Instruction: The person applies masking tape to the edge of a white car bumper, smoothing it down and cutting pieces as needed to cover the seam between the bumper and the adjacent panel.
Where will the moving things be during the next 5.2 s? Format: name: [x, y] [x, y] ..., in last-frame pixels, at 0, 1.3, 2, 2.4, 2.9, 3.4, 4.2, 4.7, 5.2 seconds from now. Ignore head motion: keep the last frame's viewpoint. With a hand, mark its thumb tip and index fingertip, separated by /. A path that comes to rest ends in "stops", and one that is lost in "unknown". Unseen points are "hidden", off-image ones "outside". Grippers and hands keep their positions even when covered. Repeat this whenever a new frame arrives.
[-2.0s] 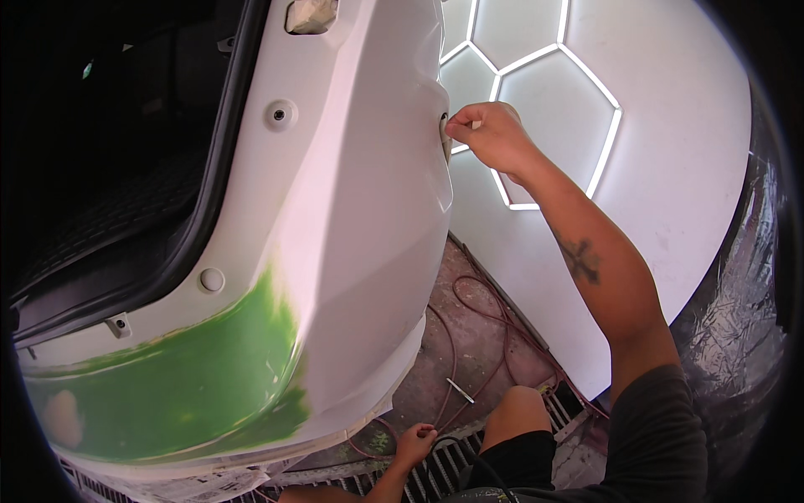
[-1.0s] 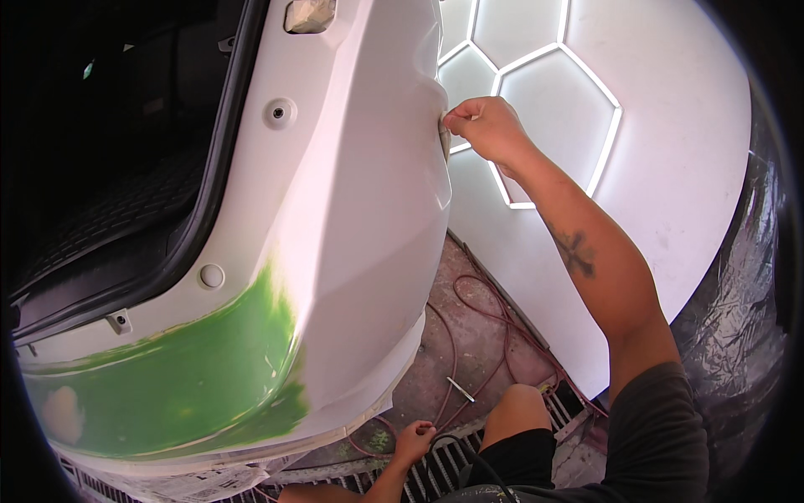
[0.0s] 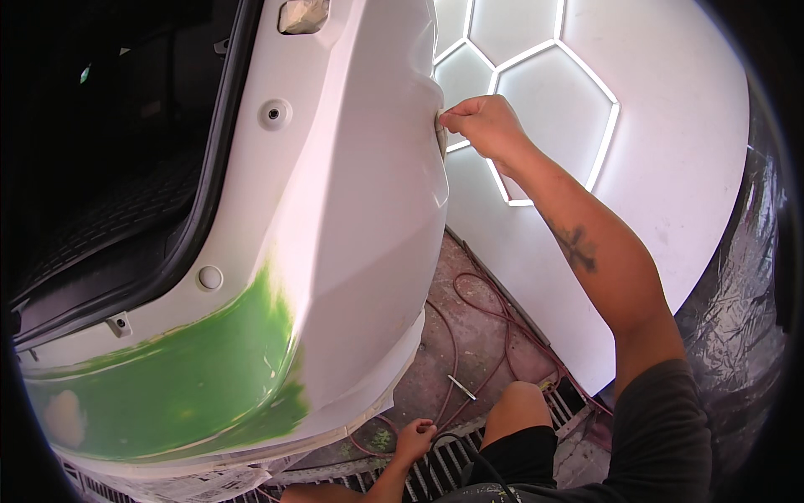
masking tape roll: hidden [507, 101] [493, 102] [493, 117] [476, 136] [459, 156] [461, 156] [462, 156] [511, 302]
left hand: [435, 426]/[430, 422] [432, 432]/[427, 427] [424, 433]/[418, 429] [422, 436]/[416, 432] [423, 434]/[417, 429] [423, 433]/[417, 428] [424, 432]/[419, 427] [425, 431]/[419, 426] [420, 443]/[415, 439]
right hand: [443, 121]/[448, 124] [456, 117]/[453, 111] [447, 119]/[443, 115] [445, 123]/[441, 123] [434, 121]/[440, 128] [436, 124]/[437, 128] [438, 110]/[438, 126] [439, 119]/[443, 127] [503, 279]/[497, 277]

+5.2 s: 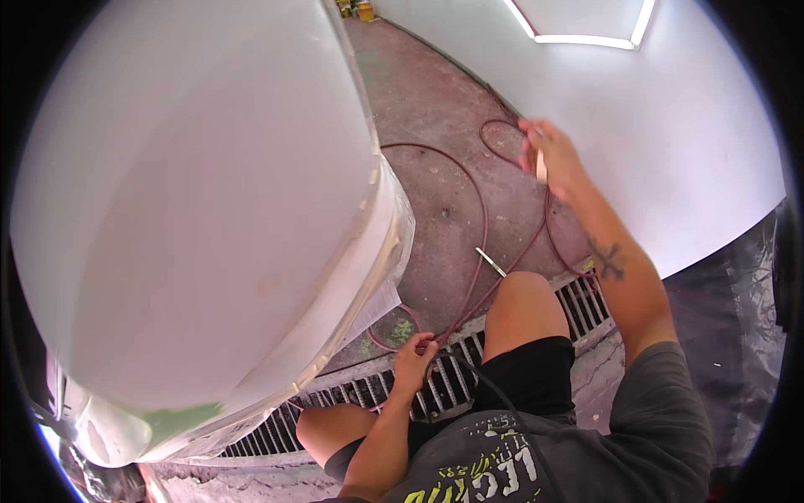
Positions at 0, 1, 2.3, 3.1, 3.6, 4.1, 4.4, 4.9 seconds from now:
masking tape roll: [541, 166] [522, 170] outside outside outside outside outside outside
metal utility knife: [491, 262] [494, 158] outside outside outside outside outside outside
left hand: [434, 345]/[430, 337] [428, 345]/[423, 339] [437, 325]/[433, 315] [439, 322]/[434, 313] [434, 324]/[430, 315] [433, 324]/[429, 314] [432, 323]/[427, 314] [436, 333]/[434, 324]
right hand: [528, 132]/[520, 128] [499, 183]/[506, 166] outside outside outside outside outside outside

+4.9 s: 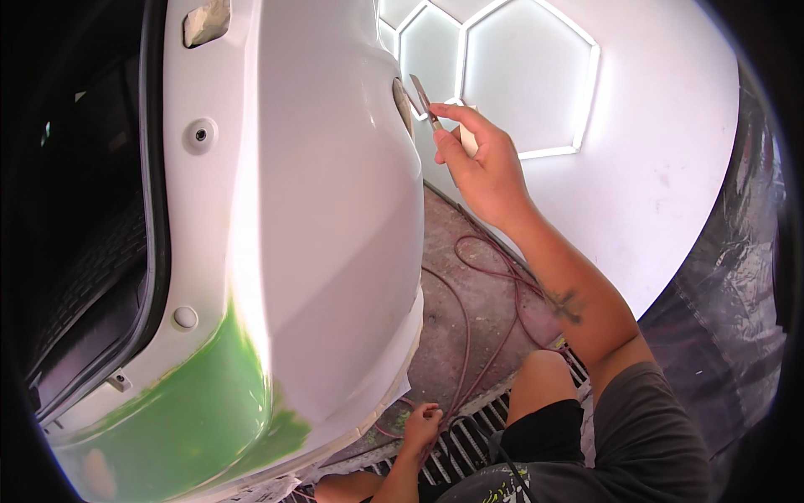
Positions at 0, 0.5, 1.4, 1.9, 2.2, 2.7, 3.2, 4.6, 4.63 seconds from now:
masking tape roll: [467, 138] [483, 142] [479, 319] hidden hidden hidden [442, 222] [460, 232] [460, 233]
metal utility knife: [427, 107] [453, 116] [468, 326] hidden hidden hidden [482, 315] stops
left hand: [440, 412]/[436, 406] [448, 418]/[444, 413] [467, 352]/[460, 351] [392, 114]/[369, 96] [379, 103]/[354, 89] [389, 107]/[360, 82] [467, 225]/[466, 215] [460, 248]/[459, 233] [460, 247]/[459, 235]
right hand: [438, 134]/[431, 113] [461, 142]/[446, 127] [479, 328]/[475, 326] [470, 323]/[466, 321] [465, 317]/[463, 314] [459, 306]/[450, 295] [460, 234]/[446, 225] [476, 262]/[454, 239] [477, 263]/[455, 241]

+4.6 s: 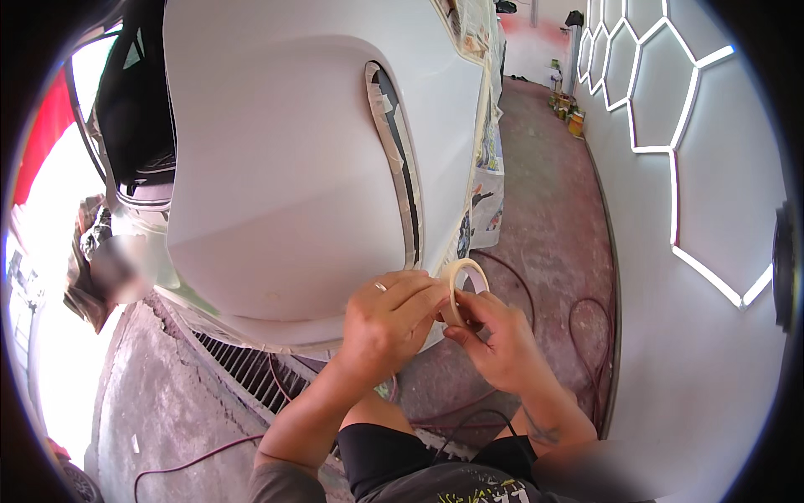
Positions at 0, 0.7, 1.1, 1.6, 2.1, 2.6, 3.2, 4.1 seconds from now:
masking tape roll: [466, 289] [460, 246] [463, 243] [604, 204] [547, 149] [519, 77] [507, 76] [491, 76]
short piece of masking tape: hidden [437, 267] [438, 264] [379, 177] [385, 118] [417, 58] [390, 62] [384, 69]
left hand: [440, 303]/[438, 289] [417, 266]/[406, 265] [423, 259]/[412, 260] [360, 172]/[349, 174] [369, 102]/[361, 110] [271, 83]/[267, 94] [369, 60]/[370, 54] [368, 65]/[363, 59]
right hand: [450, 334]/[452, 293] [454, 254]/[460, 201] [450, 246]/[456, 200] [580, 173]/[597, 151] [407, 138]/[407, 127] [415, 72]/[424, 78] [401, 76]/[412, 79] [400, 75]/[404, 74]

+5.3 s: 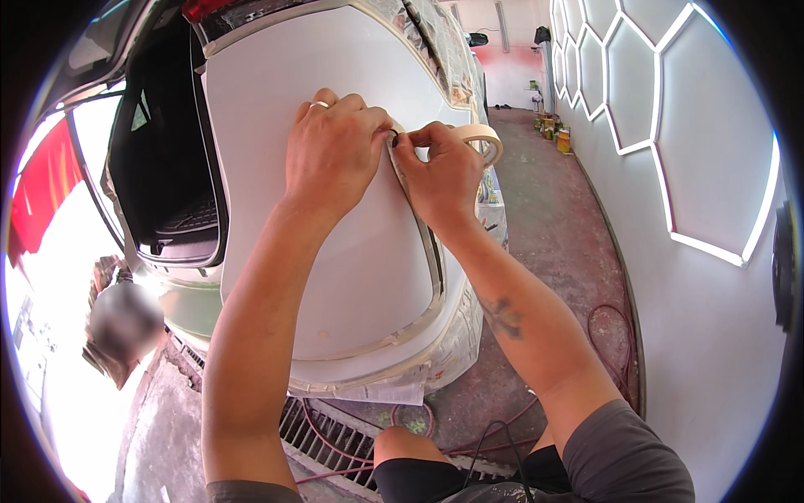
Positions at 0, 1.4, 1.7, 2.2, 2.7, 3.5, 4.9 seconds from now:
masking tape roll: [475, 145] [476, 132] [475, 130] [473, 128] [471, 132] [469, 139] [468, 156]
left hand: [379, 131]/[382, 125] [376, 139]/[376, 131] [380, 135]/[378, 129] [383, 134]/[380, 134] [378, 147]/[376, 140] [375, 163]/[379, 140] [372, 165]/[374, 140]
right hand: [402, 139]/[412, 147] [404, 141]/[406, 141] [404, 140]/[405, 141] [404, 141]/[404, 143] [404, 146]/[401, 145] [402, 151]/[399, 147] [408, 162]/[400, 153]

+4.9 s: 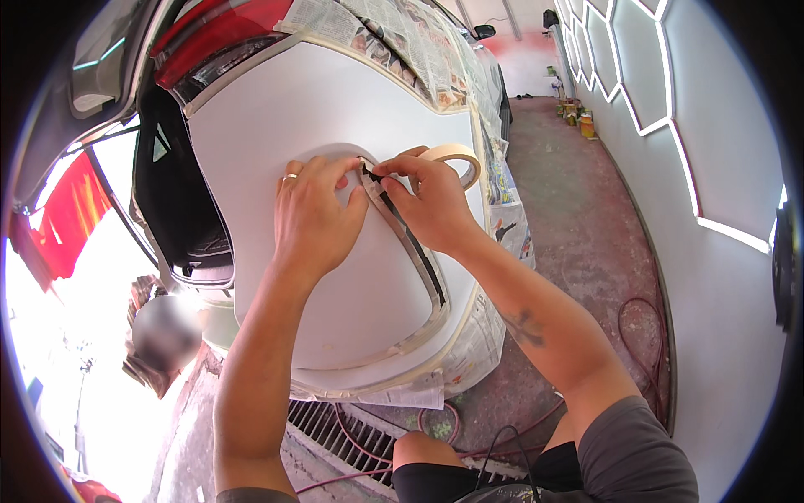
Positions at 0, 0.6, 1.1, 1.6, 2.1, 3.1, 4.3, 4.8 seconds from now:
masking tape roll: [450, 166] [442, 178] [442, 179] [442, 177] [466, 179] [550, 361] [590, 374] [508, 169]
metal utility knife: [564, 397] [564, 397] [564, 397] [564, 397] [564, 397] [564, 397] [574, 364] [450, 188]
left hand: [352, 190]/[353, 165] [345, 187]/[358, 162] [343, 177]/[357, 154] [341, 183]/[356, 165] [330, 189]/[362, 162] [343, 180]/[365, 173] [428, 468]/[422, 453] [497, 436]/[497, 431]
right hand: [388, 181]/[382, 173] [379, 191]/[370, 169] [379, 190]/[371, 170] [381, 191]/[369, 167] [396, 187]/[386, 164] [515, 366]/[517, 350] [568, 368]/[571, 366] [470, 202]/[462, 176]

